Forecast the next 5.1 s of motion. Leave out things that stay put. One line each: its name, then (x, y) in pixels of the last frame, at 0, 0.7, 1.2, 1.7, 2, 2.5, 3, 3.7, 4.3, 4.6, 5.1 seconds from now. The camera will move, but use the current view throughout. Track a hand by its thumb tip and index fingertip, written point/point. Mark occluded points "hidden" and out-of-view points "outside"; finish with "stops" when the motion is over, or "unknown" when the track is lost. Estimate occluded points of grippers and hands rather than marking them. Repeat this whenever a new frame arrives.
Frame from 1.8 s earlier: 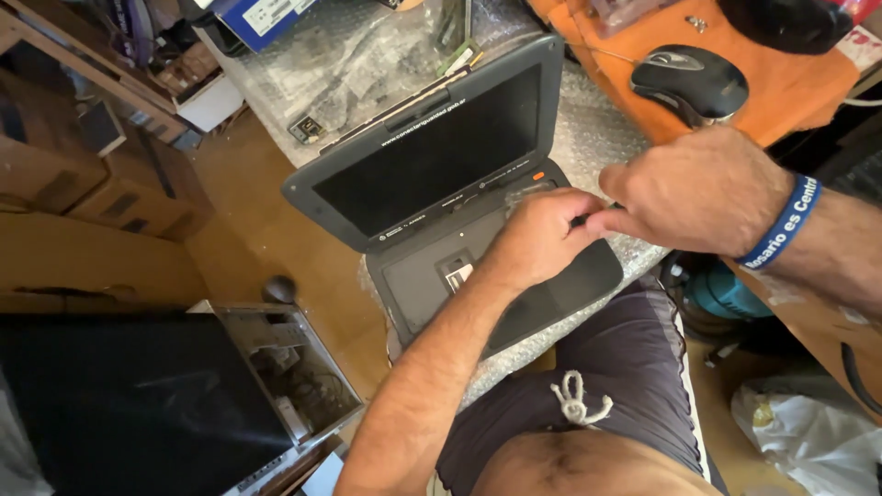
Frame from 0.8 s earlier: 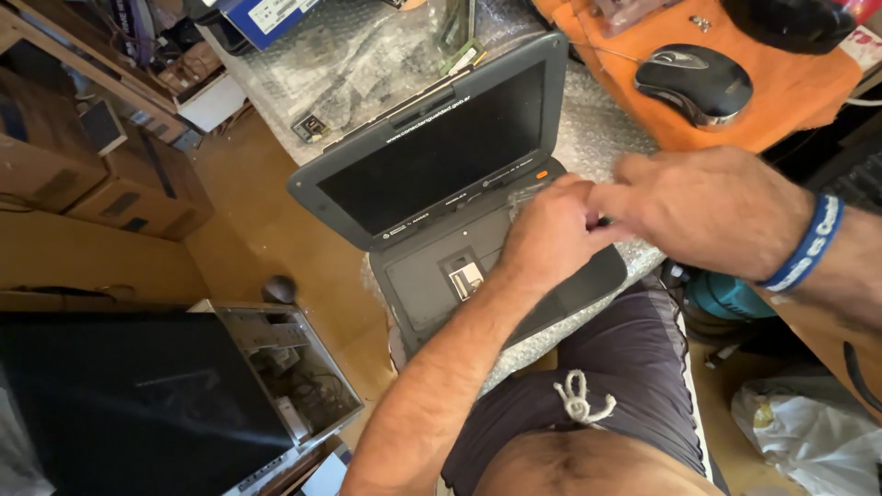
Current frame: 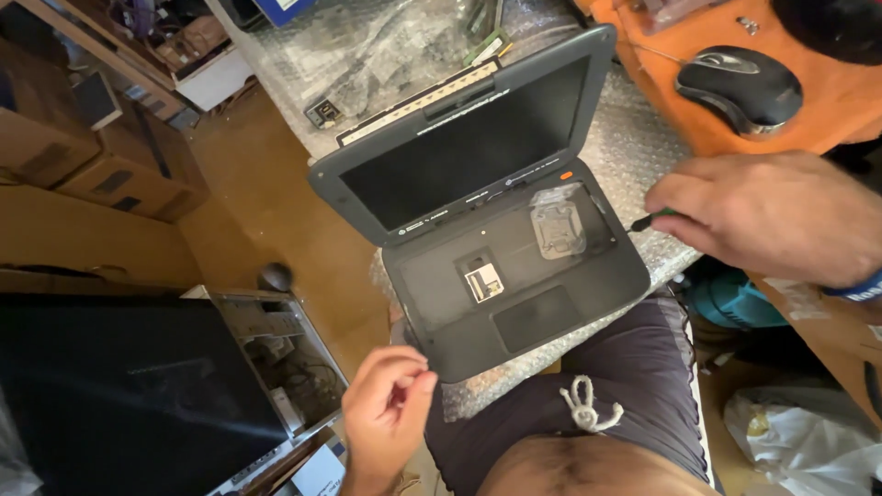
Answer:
green and black screwdriver: (661, 215) (465, 310) (457, 306) (454, 309) (431, 323) hidden hidden hidden hidden hidden hidden
left hand: (429, 371)/(425, 373) (430, 360)/(410, 331) (436, 356)/(422, 328) (436, 354)/(427, 326) (439, 349)/(429, 323) (438, 346)/(428, 321) (439, 343)/(429, 321) (439, 339)/(427, 318) (393, 318)/(392, 302) (396, 323)/(398, 304) (424, 324)/(414, 315)
right hand: (658, 230)/(654, 207) (471, 321)/(467, 299) (462, 316)/(458, 294) (456, 322)/(450, 301) (436, 338)/(470, 306) (422, 334)/(447, 315) (436, 323)/(453, 311) (432, 334)/(442, 309) (425, 333)/(445, 308) (428, 336)/(447, 306) (431, 300)/(420, 310)

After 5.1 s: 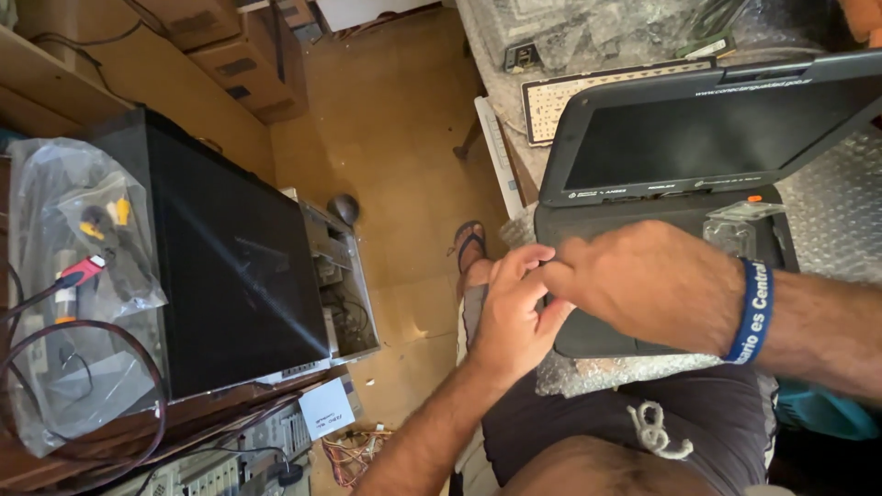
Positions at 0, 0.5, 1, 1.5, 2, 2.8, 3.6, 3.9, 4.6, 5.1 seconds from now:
green and black screwdriver: hidden hidden hidden hidden outside (812, 285) (879, 362) outside outside outside
left hand: (574, 292)/(566, 280) (573, 295)/(565, 293) (578, 296)/(571, 292) (578, 287)/(586, 286) (594, 339)/(575, 298) (602, 329)/(584, 289) (792, 329)/(773, 307) (773, 331)/(772, 321) (767, 338)/(766, 335) (772, 335)/(773, 329)
right hand: (596, 271)/(580, 276) (589, 284)/(553, 284) (588, 281)/(569, 283) (584, 276)/(584, 275) outside (818, 303)/(836, 284) outside outside outside outside

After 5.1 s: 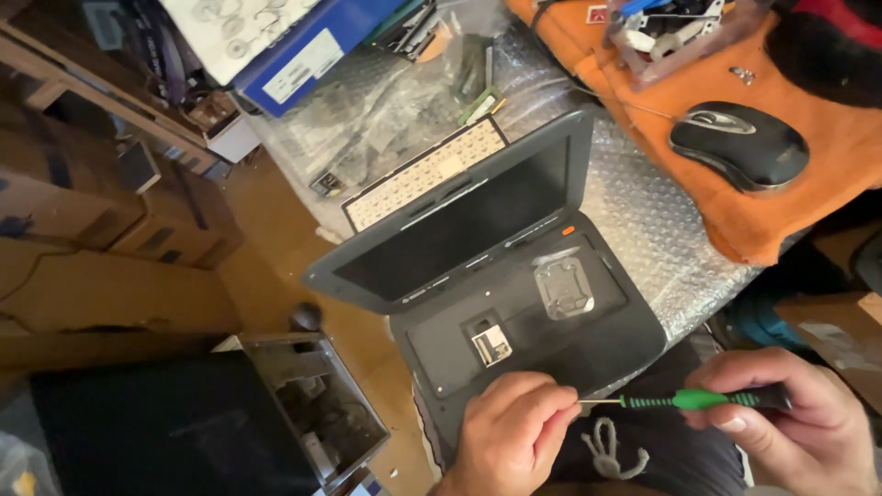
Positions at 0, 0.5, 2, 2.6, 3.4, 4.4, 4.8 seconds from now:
green and black screwdriver: (692, 400) (686, 367) (552, 360) (547, 361) (488, 355) (497, 365) (496, 366)
left hand: (570, 401)/(568, 396) (576, 390)/(564, 370) (443, 439)/(419, 409) (440, 438)/(418, 409) (514, 367)/(503, 351) (525, 374)/(509, 363) (519, 371)/(501, 366)
right hand: (716, 414)/(709, 388) (711, 383)/(719, 350) (560, 383)/(561, 346) (554, 385)/(553, 352) (493, 379)/(512, 341) stops

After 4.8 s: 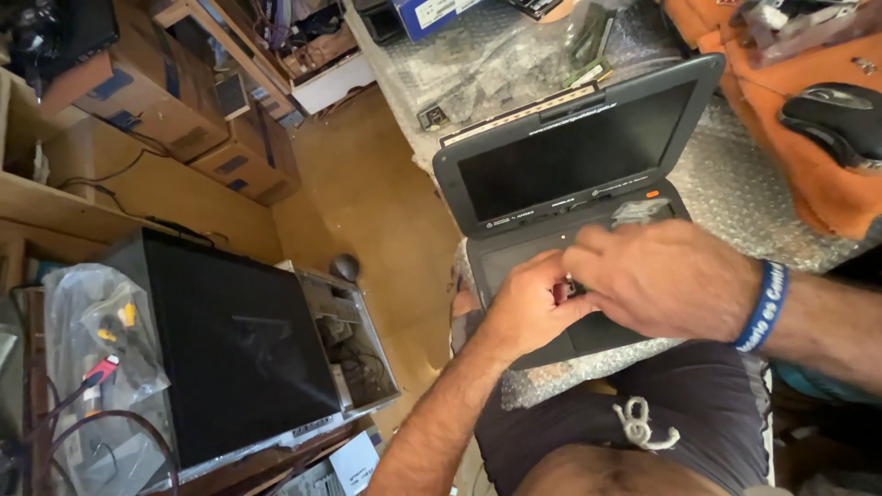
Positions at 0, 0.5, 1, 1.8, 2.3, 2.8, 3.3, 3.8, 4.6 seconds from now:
green and black screwdriver: (573, 288) (594, 288) (583, 281) (587, 288) (590, 284) (593, 281) (743, 268) (719, 262) (752, 322)
left hand: (592, 298)/(576, 291) (603, 301)/(591, 299) (593, 295)/(583, 282) (603, 297)/(579, 296) (599, 296)/(584, 295) (600, 300)/(591, 271) (560, 351)/(551, 323) (563, 328)/(558, 311) (631, 323)/(627, 312)
right hand: (575, 298)/(592, 268) (589, 303)/(615, 283) (580, 299)/(604, 273) (582, 300)/(609, 277) (568, 303)/(594, 281) (599, 292)/(610, 266) (738, 283)/(753, 260) (716, 276)/(728, 253) (764, 338)/(766, 311)

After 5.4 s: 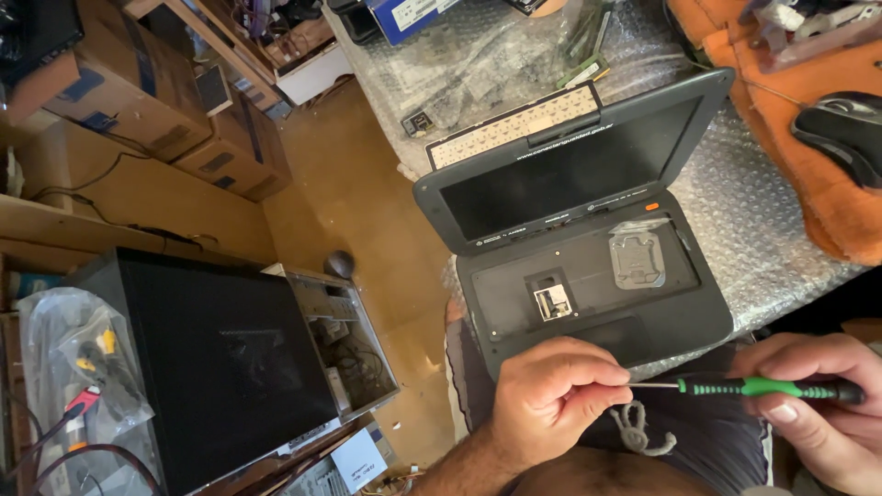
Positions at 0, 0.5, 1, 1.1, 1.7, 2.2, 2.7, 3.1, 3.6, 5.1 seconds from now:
green and black screwdriver: (758, 387) (760, 383) (761, 221) (746, 214) (723, 210) (720, 209) (708, 204) (692, 192) (684, 192) (700, 188)
left hand: (632, 393)/(621, 377) (648, 381)/(637, 364) (662, 365)/(648, 281) (659, 365)/(636, 282) (634, 375)/(605, 306) (619, 373)/(594, 311) (617, 373)/(592, 315) (616, 376)/(590, 318) (616, 377)/(590, 318) (608, 378)/(590, 314)
right hand: (773, 405)/(775, 373) (774, 395)/(772, 377) (757, 238)/(781, 212) (738, 227)/(766, 204) (713, 222)/(740, 200) (711, 223)/(738, 199) (688, 214)/(714, 197) (670, 203)/(715, 184) (666, 206)/(702, 176) (665, 203)/(713, 182)

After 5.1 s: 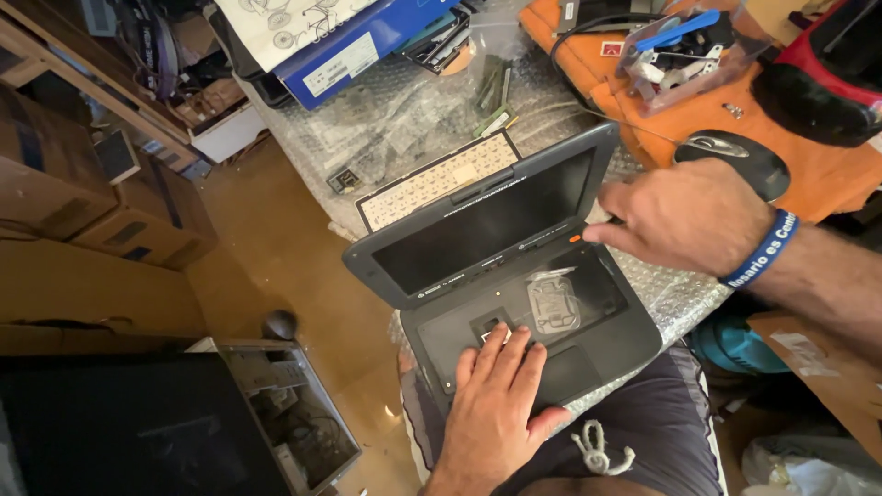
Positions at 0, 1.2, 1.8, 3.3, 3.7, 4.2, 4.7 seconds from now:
green and black screwdriver: (615, 220) (615, 227) (710, 295) (696, 274) (652, 240) (658, 259) (658, 259)
small clear plastic tray: (553, 300) (553, 300) (553, 300) (558, 301) (362, 292) (315, 131) (359, 109)
left hand: (567, 412)/(539, 352) (574, 401)/(544, 342) (551, 289)/(564, 248) (551, 316)/(550, 312) (329, 333)/(334, 294) (331, 150)/(326, 143) (379, 147)/(369, 119)
right hand: (588, 237)/(624, 213) (594, 238)/(630, 219) (702, 314)/(721, 282) (711, 305)/(704, 272) (678, 276)/(668, 246) unknown

